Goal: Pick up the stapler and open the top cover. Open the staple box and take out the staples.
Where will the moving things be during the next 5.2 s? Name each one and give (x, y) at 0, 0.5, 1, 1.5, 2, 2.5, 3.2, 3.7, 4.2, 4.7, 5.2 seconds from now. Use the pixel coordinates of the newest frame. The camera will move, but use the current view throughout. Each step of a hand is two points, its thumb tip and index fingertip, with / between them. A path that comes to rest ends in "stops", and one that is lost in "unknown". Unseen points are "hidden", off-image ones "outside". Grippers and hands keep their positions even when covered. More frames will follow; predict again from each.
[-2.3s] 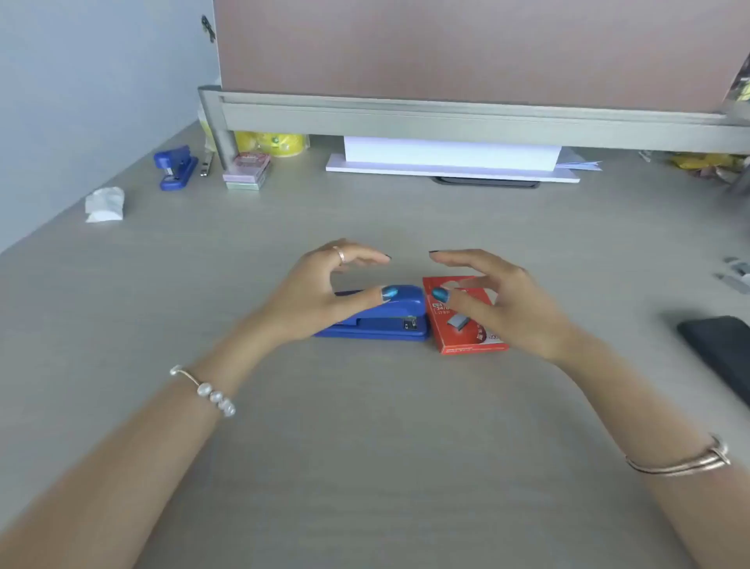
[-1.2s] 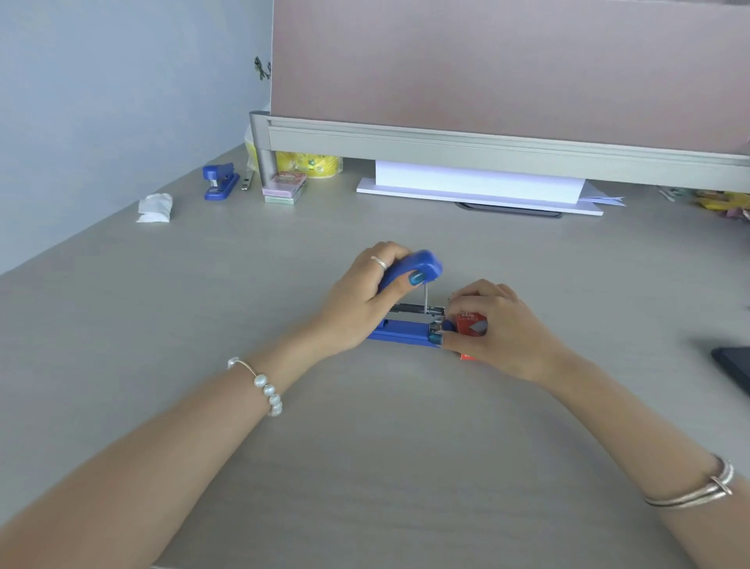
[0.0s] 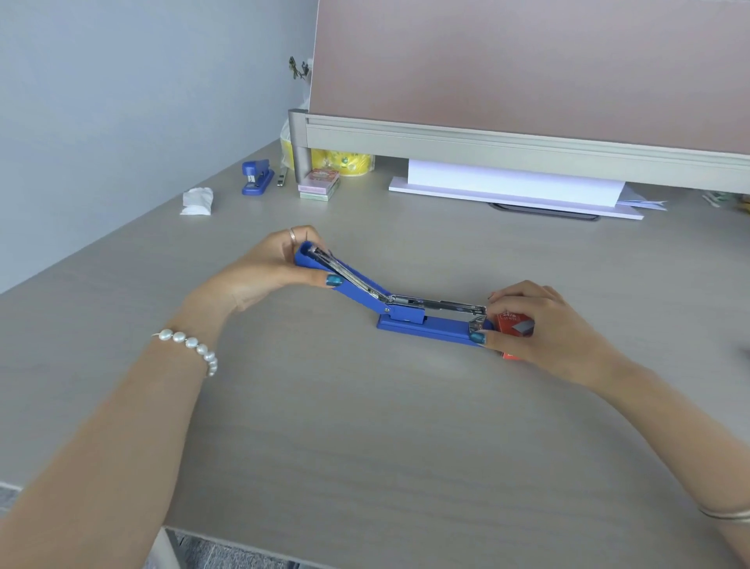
blue stapler: (412, 313) (416, 314) (435, 306) stops
red staple box: (514, 327) (514, 327) (546, 300) (532, 303) (541, 302) (541, 304) (550, 304) (551, 295) (544, 292) (601, 303) (615, 347)
silver strip of staples: hidden hidden hidden hidden hidden hidden hidden (591, 261) (552, 285) (601, 247) (603, 252)
left hand: (336, 283)/(326, 262) (332, 312)/(331, 290) (529, 330)/(529, 252) (561, 343)/(544, 258) (557, 340)/(532, 262) (556, 344)/(535, 278) (556, 342)/(550, 277) (560, 336)/(535, 261) (553, 324)/(537, 259) (586, 338)/(564, 274) (586, 391)/(565, 309)
right hand: (479, 338)/(479, 326) (494, 343)/(511, 284) (538, 299)/(522, 288) (538, 300)/(535, 283) (563, 292)/(542, 271) (568, 315)/(526, 296) (541, 311)/(539, 314) (606, 253)/(620, 258) (565, 289)/(572, 288) (617, 242)/(627, 244) (622, 257)/(610, 242)

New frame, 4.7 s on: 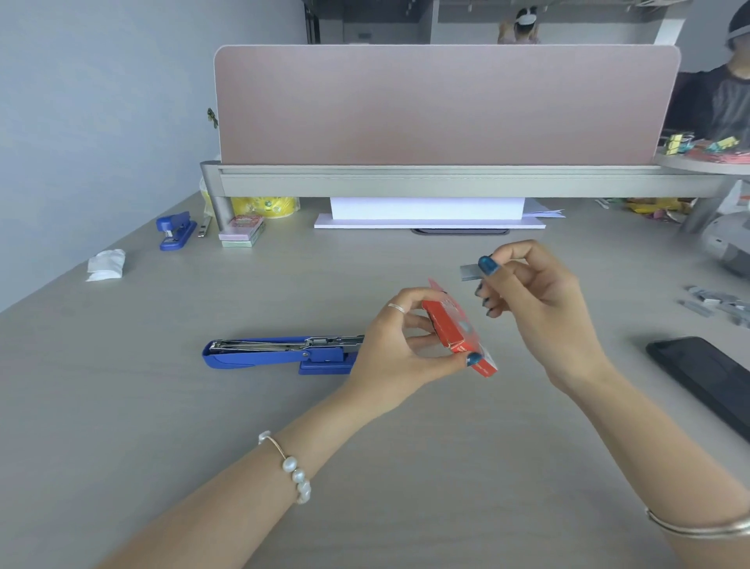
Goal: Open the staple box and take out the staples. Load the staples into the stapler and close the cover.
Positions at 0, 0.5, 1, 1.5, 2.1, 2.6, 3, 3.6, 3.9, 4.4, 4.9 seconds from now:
blue stapler: (327, 353) (327, 353) (327, 353) (332, 355) (333, 360) (332, 360) (332, 359) (328, 359) (330, 355) (357, 355) (356, 355)
red staple box: (459, 330) (487, 366) (451, 364) stops
silver strip of staples: (471, 272) (482, 274) (432, 297) (389, 336) (381, 342) hidden hidden hidden hidden hidden hidden
left hand: (478, 356)/(451, 298) (490, 405)/(465, 328) (353, 323)/(356, 288) (324, 353)/(333, 338) (328, 356)/(336, 340) (328, 356)/(336, 340) (328, 366)/(337, 336) (247, 347)/(259, 302) (292, 312)/(257, 241) (369, 349)/(387, 315) (364, 336)/(388, 316)
right hand: (485, 265)/(489, 268) (498, 276)/(483, 265) (445, 306)/(433, 290) (408, 334)/(388, 323) (398, 347)/(380, 331) (382, 364)/(365, 344) (391, 360)/(372, 338) (411, 373)/(400, 345) (413, 372)/(399, 349) (410, 373)/(397, 354) (407, 373)/(396, 354)

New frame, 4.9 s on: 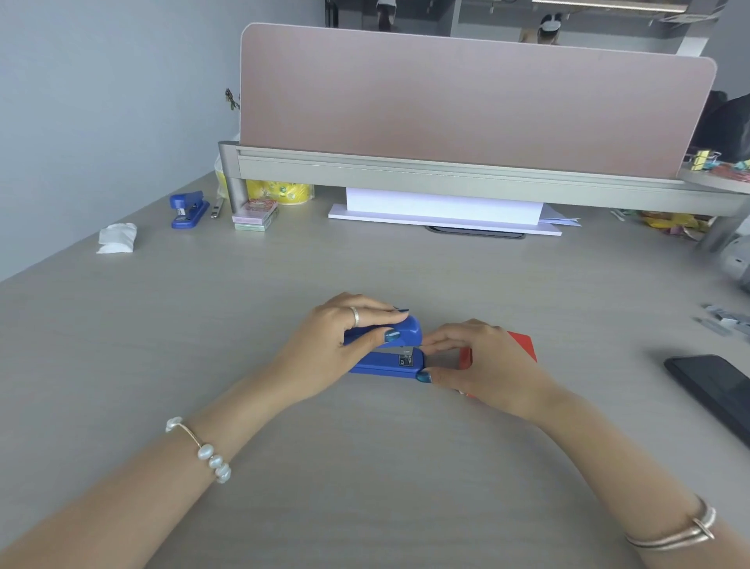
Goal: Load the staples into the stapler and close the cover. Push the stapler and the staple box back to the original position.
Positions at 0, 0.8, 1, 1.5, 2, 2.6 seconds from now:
blue stapler: (377, 347) (381, 348) (380, 347) (381, 349) (396, 310) (395, 254)
red staple box: (507, 355) (507, 355) (508, 363) (479, 353) (469, 289) (447, 239)
left hand: (382, 328)/(409, 310) (386, 338)/(408, 313) (381, 341)/(404, 305) (381, 348)/(405, 322) (395, 310)/(415, 291) (391, 253)/(405, 238)
right hand: (423, 370)/(414, 349) (468, 392)/(452, 314) (503, 403)/(474, 350) (474, 394)/(454, 359) (469, 348)/(449, 319) (453, 280)/(442, 264)

